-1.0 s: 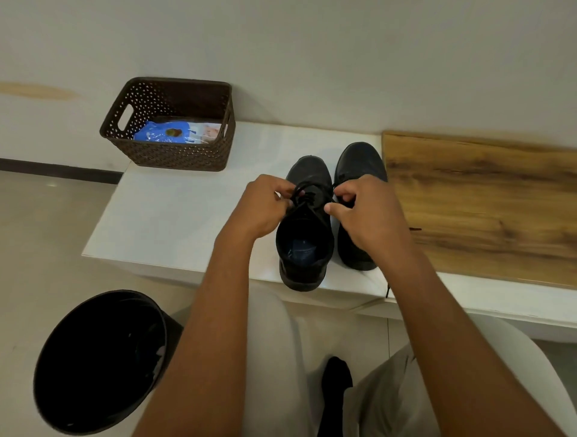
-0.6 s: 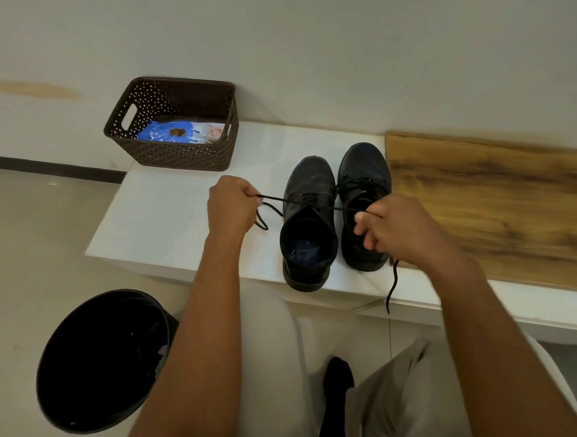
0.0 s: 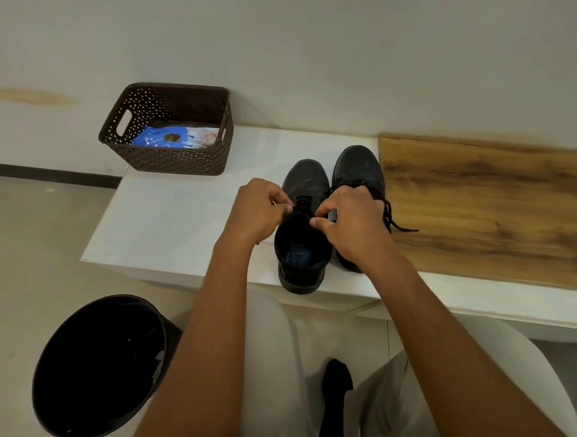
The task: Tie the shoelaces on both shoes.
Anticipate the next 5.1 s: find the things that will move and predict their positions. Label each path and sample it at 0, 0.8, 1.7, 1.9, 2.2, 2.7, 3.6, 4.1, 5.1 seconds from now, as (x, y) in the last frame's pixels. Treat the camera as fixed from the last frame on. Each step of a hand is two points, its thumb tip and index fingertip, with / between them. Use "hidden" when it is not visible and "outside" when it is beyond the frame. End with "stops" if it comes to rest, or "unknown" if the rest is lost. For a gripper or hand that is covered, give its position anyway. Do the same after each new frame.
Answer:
black shoelace: (304, 207) (302, 209) (304, 198) (304, 199) (306, 199) (308, 182) (311, 189) (304, 191) (301, 206)
left hand: (290, 204)/(293, 203) (278, 195)/(274, 212) (287, 162)/(293, 158) (294, 160)/(294, 161) (294, 172)/(290, 164) (312, 184)/(302, 163) (303, 186)/(302, 185) (294, 185)/(291, 184) (272, 187)/(269, 189)
right hand: (311, 218)/(313, 220) (329, 194)/(341, 223) (328, 160)/(316, 157) (325, 169)/(319, 155) (326, 171)/(328, 161) (318, 176)/(316, 172) (320, 179)/(318, 174) (309, 210)/(298, 180) (347, 236)/(347, 242)

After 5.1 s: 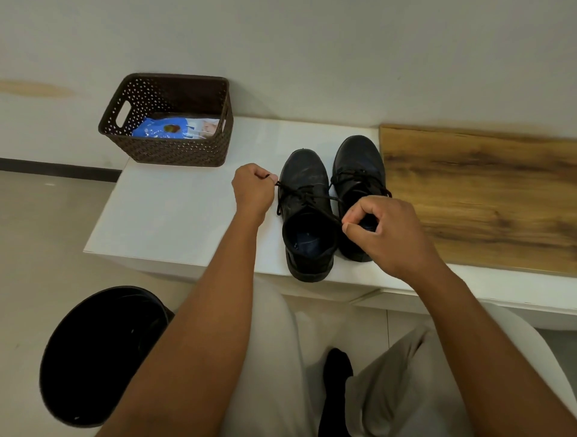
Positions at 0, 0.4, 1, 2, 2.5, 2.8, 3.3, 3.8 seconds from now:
black lace-up shoe: (307, 214) (307, 214) (314, 216) (316, 184) (312, 183) (310, 182) (270, 152) (251, 150)
black lace-up shoe: (359, 196) (359, 196) (362, 199) (359, 192) (358, 192) (356, 191) (321, 166) (303, 162)
black shoelace: (302, 196) (304, 197) (308, 197) (313, 168) (316, 162) (313, 160) (274, 133) (257, 133)
left hand: (273, 178)/(270, 180) (273, 181)/(271, 181) (292, 224)/(288, 198) (298, 184)/(294, 163) (314, 162)/(294, 128) (311, 158)/(289, 126) (266, 139)/(240, 109) (244, 138)/(219, 111)
right hand: (348, 225)/(348, 231) (351, 224)/(348, 225) (370, 213)/(385, 186) (369, 199)/(382, 186) (319, 191)/(347, 161) (329, 185)/(337, 168) (296, 152)/(298, 149) (271, 153)/(277, 148)

